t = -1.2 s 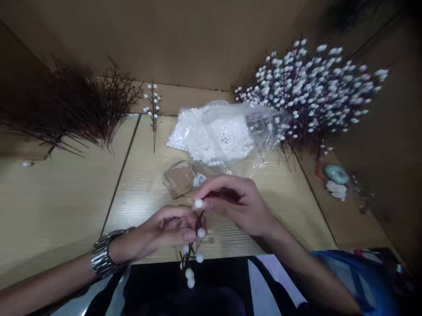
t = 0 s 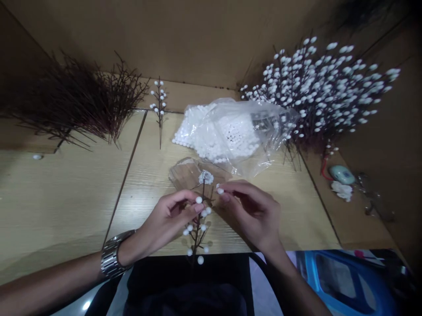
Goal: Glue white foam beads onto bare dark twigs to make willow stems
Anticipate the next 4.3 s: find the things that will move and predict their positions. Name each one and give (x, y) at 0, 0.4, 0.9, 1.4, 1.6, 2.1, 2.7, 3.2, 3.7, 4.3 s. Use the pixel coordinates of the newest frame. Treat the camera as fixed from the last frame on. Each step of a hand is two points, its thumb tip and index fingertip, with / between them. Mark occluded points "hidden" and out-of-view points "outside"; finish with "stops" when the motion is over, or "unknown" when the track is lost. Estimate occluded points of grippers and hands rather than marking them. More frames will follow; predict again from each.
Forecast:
dark twig with white beads: (198, 226) (194, 226) (191, 228) (188, 232) (187, 232) (187, 233) (189, 232) (182, 211) (216, 231) (349, 250)
white foam bead: (220, 190) (211, 198) (211, 200) (208, 202) (207, 204) (206, 204) (205, 203) hidden hidden hidden
left hand: (204, 206)/(203, 207) (205, 205)/(205, 204) (203, 205)/(202, 207) (203, 207)/(196, 213) (203, 207)/(197, 213) (202, 209)/(198, 214) (202, 207)/(200, 212) (183, 159)/(180, 166) (223, 150)/(228, 145) (206, 204)/(188, 223)
right hand: (223, 195)/(219, 188) (213, 203)/(212, 196) (213, 204)/(211, 198) (210, 206)/(205, 202) (209, 208)/(204, 202) (207, 209)/(204, 204) (207, 208)/(202, 202) (205, 235)/(199, 220) (214, 289)/(210, 303) outside/(290, 302)

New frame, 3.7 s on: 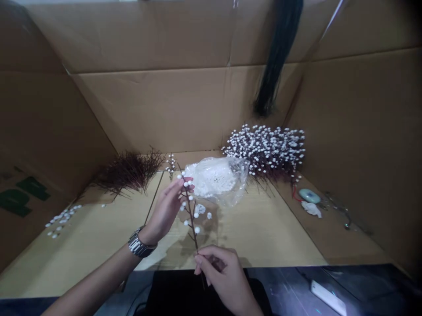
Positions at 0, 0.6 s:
dark twig with white beads: (191, 215) (236, 212)
left hand: (186, 181)/(192, 180) (182, 197)/(178, 207)
right hand: (195, 254)/(196, 271) (242, 253)/(232, 256)

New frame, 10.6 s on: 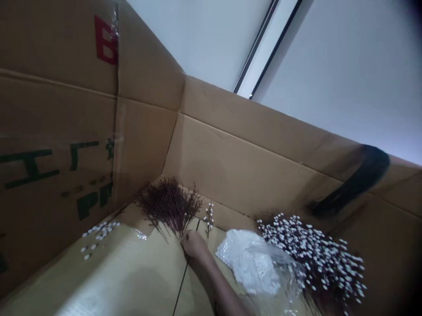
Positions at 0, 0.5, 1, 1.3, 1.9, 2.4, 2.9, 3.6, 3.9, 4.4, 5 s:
bare dark branched twig: hidden (215, 209) (257, 261) outside (239, 253) (243, 258) (261, 281) (243, 253) (244, 259) (247, 263) (249, 262)
right hand: (179, 235)/(182, 236) (215, 249)/(216, 257) outside outside outside (263, 262)/(259, 267) outside outside outside outside outside

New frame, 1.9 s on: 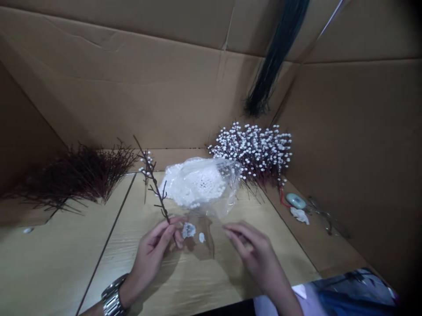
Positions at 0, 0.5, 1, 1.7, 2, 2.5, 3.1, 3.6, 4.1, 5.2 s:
bare dark branched twig: (156, 184) (167, 187) (190, 197) (168, 183) (173, 187) (173, 189) (175, 187) (174, 188) (172, 189) (178, 199)
white foam bead: hidden hidden (208, 227) (188, 239) (181, 237) (177, 241) (181, 240) (179, 244) (186, 229) (175, 230)
left hand: (175, 227)/(182, 222) (174, 224)/(180, 220) (182, 236)/(192, 238) (164, 222)/(171, 221) (161, 226)/(169, 227) (159, 228)/(169, 230) (160, 230)/(168, 230) (159, 231)/(168, 230) (158, 234)/(166, 235) (160, 238)/(165, 242)
right hand: (225, 231)/(219, 230) (201, 180)/(199, 186) (210, 224)/(208, 226) (190, 235)/(188, 238) (183, 235)/(178, 238) (181, 240)/(175, 243) (181, 240)/(178, 242) (180, 242)/(177, 244) (186, 228)/(187, 227) (175, 232)/(176, 227)

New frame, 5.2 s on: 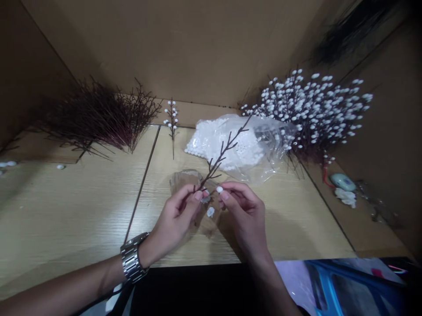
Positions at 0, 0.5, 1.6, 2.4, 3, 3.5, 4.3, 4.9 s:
bare dark branched twig: (222, 156) (224, 163) (224, 165) (227, 166) (225, 165) (219, 163) (222, 167) (191, 134)
white foam bead: (220, 190) (215, 193) (212, 196) (211, 196) (208, 198) (211, 195) (208, 196) (187, 174)
left hand: (202, 195)/(205, 199) (206, 198)/(207, 208) (206, 198)/(205, 211) (208, 200)/(204, 213) (208, 199)/(206, 212) (208, 198)/(205, 212) (208, 199)/(209, 211) (179, 177)/(192, 187)
right hand: (221, 191)/(220, 186) (216, 194)/(213, 189) (213, 198)/(212, 193) (214, 200)/(211, 194) (211, 201)/(208, 196) (212, 198)/(211, 192) (210, 201)/(207, 196) (193, 131)/(190, 133)

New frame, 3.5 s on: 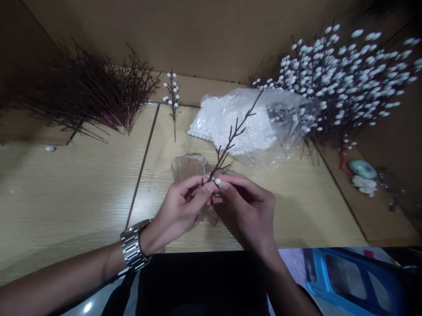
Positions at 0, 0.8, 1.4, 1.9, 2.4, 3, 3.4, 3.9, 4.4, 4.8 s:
bare dark branched twig: (229, 145) (233, 150) (196, 105) (165, 95) (201, 120) (192, 102) (197, 95) (197, 104) (197, 112) (200, 104)
white foam bead: (218, 182) (215, 182) (191, 157) (165, 142) (194, 161) (190, 143) (193, 147) stops
white foam bead: hidden hidden hidden hidden hidden (229, 175) (218, 181) (220, 189) (215, 189) (222, 188)
left hand: (216, 185)/(211, 200) (215, 186)/(215, 199) (182, 160)/(196, 172) (131, 140)/(177, 166) (180, 162)/(198, 178) (185, 153)/(195, 163) (188, 154)/(197, 165) (189, 154)/(198, 165) stops
right hand: (220, 184)/(219, 178) (218, 188)/(215, 182) (198, 104)/(193, 108) (108, 62)/(119, 62) (231, 129)/(233, 126) (234, 175)/(225, 169) (223, 182)/(217, 181) (227, 192)/(218, 188) (226, 194)/(214, 191) (225, 189)/(219, 188)

